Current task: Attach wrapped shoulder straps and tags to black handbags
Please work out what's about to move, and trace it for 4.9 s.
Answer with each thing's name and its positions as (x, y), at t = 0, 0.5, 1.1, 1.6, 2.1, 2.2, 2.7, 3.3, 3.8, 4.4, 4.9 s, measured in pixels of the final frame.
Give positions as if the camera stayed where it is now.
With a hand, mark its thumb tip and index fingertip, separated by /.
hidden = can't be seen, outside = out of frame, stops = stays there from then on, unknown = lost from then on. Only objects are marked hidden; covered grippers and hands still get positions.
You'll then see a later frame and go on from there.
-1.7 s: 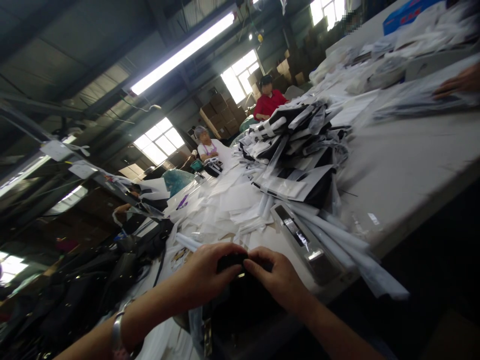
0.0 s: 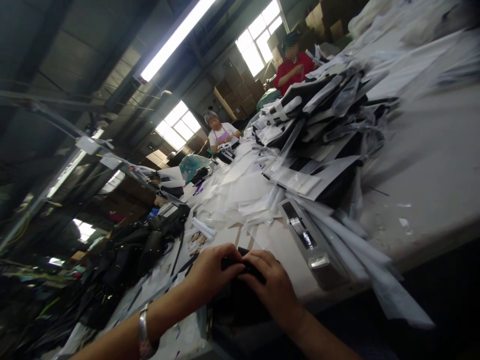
black handbag with gold clasp: (235, 298) (239, 293) (235, 303) (236, 305) (236, 307) (236, 309) (238, 305) (243, 300) (245, 297) (243, 296) (239, 300)
black shoulder strap in plastic sleeve: (241, 260) (246, 261) (259, 272) (268, 282) (248, 276) (244, 276) (243, 270) (247, 268) (247, 265) (246, 266) (244, 274)
left hand: (243, 266)/(243, 264) (250, 282)/(252, 264) (241, 281)/(243, 268) (240, 284)/(243, 272) (241, 284)/(243, 271) (242, 285)/(244, 272) (243, 275)/(239, 272) (249, 275)/(244, 272) (248, 272)/(244, 270) (246, 276)/(251, 263) (243, 280)/(242, 272)
right hand: (244, 272)/(243, 257) (252, 271)/(251, 269) (282, 273)/(278, 274) (298, 290)/(290, 284) (262, 285)/(257, 269) (252, 282)/(249, 273) (249, 276)/(250, 276) (251, 273)/(251, 272) (252, 272)/(251, 270) (250, 276)/(249, 269) (252, 278)/(253, 277)

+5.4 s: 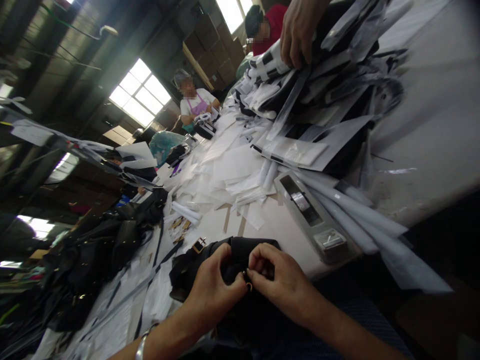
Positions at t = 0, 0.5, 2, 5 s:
black handbag with gold clasp: (237, 300) (238, 302) (200, 352) (200, 352)
black shoulder strap in plastic sleeve: (240, 267) (241, 253) (87, 350) (45, 283)
left hand: (240, 275)/(243, 265) (223, 247)/(235, 248) outside unknown
right hand: (251, 271)/(251, 270) (257, 270)/(254, 267) (151, 315)/(117, 296) (108, 289)/(128, 260)

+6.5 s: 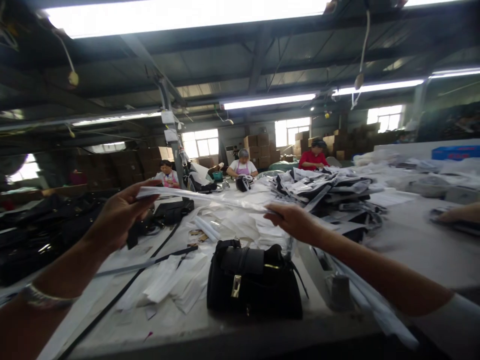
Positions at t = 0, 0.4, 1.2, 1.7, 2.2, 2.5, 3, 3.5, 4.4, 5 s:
black handbag with gold clasp: (253, 283) (253, 283) (253, 283) (246, 278) (241, 279) (237, 281) (236, 284) (234, 287) (234, 289) (237, 287)
black shoulder strap in plastic sleeve: (221, 201) (227, 188) (287, 219) (266, 235) (261, 241) (249, 242) (283, 212) (242, 195) (252, 204) (257, 215)
left hand: (163, 196)/(163, 183) (160, 178)/(161, 172) (245, 246)/(240, 242) (223, 226)/(222, 214) (215, 226)/(218, 215) (219, 233)/(224, 223) (235, 234)/(235, 227) (229, 231)/(231, 226) (233, 231)/(235, 232) (247, 241)/(252, 231)
right hand: (264, 216)/(262, 214) (251, 196)/(243, 174) (266, 195)/(265, 194) (264, 233)/(261, 232) (258, 238)/(254, 239) (246, 239)/(243, 238) (225, 216)/(222, 219) (238, 170)/(234, 180) (238, 203)/(239, 209) (259, 191)/(259, 195)

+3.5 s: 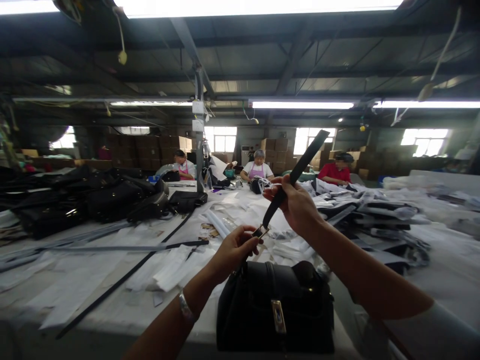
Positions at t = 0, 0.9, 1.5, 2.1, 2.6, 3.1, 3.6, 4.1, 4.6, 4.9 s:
black handbag with gold clasp: (275, 310) (272, 311) (270, 307) (269, 309) (264, 310) stops
black shoulder strap in plastic sleeve: (281, 200) (289, 212) (293, 225) (303, 224) (305, 231) (287, 236) (287, 239) (296, 226) (281, 230) (289, 218)
left hand: (259, 237)/(259, 231) (263, 238)/(263, 239) (278, 253)/(281, 242) (273, 247)/(276, 236) (275, 247)/(276, 236) (273, 248)/(275, 236) (274, 249)/(277, 241) (275, 249)/(277, 254) (274, 257)/(278, 256) (272, 259)/(268, 238)
right hand: (283, 171)/(275, 181) (276, 208)/(272, 214) (302, 199)/(297, 203) (281, 230)/(276, 231) (279, 238)/(275, 235) (293, 226)/(293, 227) (290, 228)/(287, 231) (272, 237)/(272, 243) (267, 236)/(267, 242) (276, 218)/(271, 214)

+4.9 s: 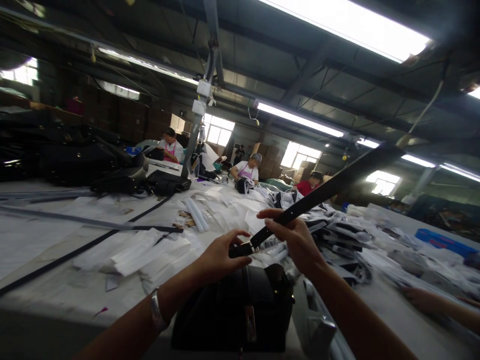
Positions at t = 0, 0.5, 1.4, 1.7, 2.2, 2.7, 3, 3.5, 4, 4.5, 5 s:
black handbag with gold clasp: (236, 313) (238, 314) (239, 318) (239, 316) (240, 318) (236, 311) (236, 319) (239, 328) (237, 317) (234, 323) (233, 326)
black shoulder strap in plastic sleeve: (277, 222) (264, 219) (263, 250) (256, 247) (238, 246) (198, 246) (210, 199) (231, 224) (245, 242) (256, 255) (232, 266)
left hand: (251, 259)/(251, 238) (239, 246)/(236, 230) (243, 254)/(241, 241) (238, 250)/(236, 238) (224, 240)/(229, 250) (106, 249)/(104, 240) (139, 211)/(148, 209) (239, 262)/(241, 252) (224, 271)/(227, 257) (215, 273)/(216, 253) (224, 282)/(220, 258)
right hand: (267, 220)/(262, 215) (322, 200)/(303, 187) (277, 243)/(290, 262) (261, 241)/(274, 257) (234, 255)/(234, 245) (236, 251)/(237, 244) (229, 247)/(225, 237) (234, 214)/(227, 226) (256, 193)/(254, 201) (280, 177)/(277, 188) (238, 257)/(244, 266)

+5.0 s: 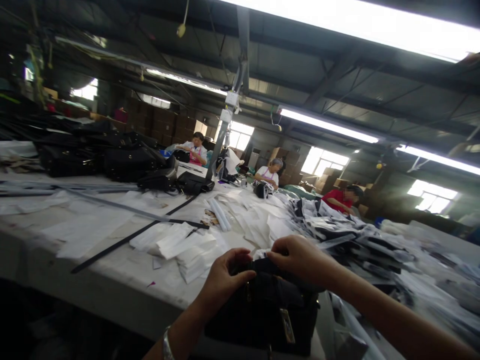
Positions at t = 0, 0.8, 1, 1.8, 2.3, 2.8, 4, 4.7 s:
black handbag with gold clasp: (265, 313) (265, 313) (265, 314) (263, 314) (261, 310) (267, 300) (263, 297) (267, 292)
black shoulder strap in plastic sleeve: (263, 261) (258, 266) (256, 267) (249, 272) (248, 266) (236, 260) (248, 239) (278, 252)
left hand: (255, 274)/(250, 253) (258, 277)/(251, 262) (258, 278)/(252, 262) (257, 279)/(253, 263) (244, 264)/(241, 265) (210, 253)/(199, 264) (247, 264)/(247, 251) (216, 260)/(221, 246)
right hand: (269, 253)/(273, 262) (267, 264)/(267, 270) (260, 262)/(261, 266) (252, 264)/(263, 279) (248, 277)/(250, 268) (270, 268)/(267, 263) (247, 232)/(243, 240) (243, 277)/(250, 278)

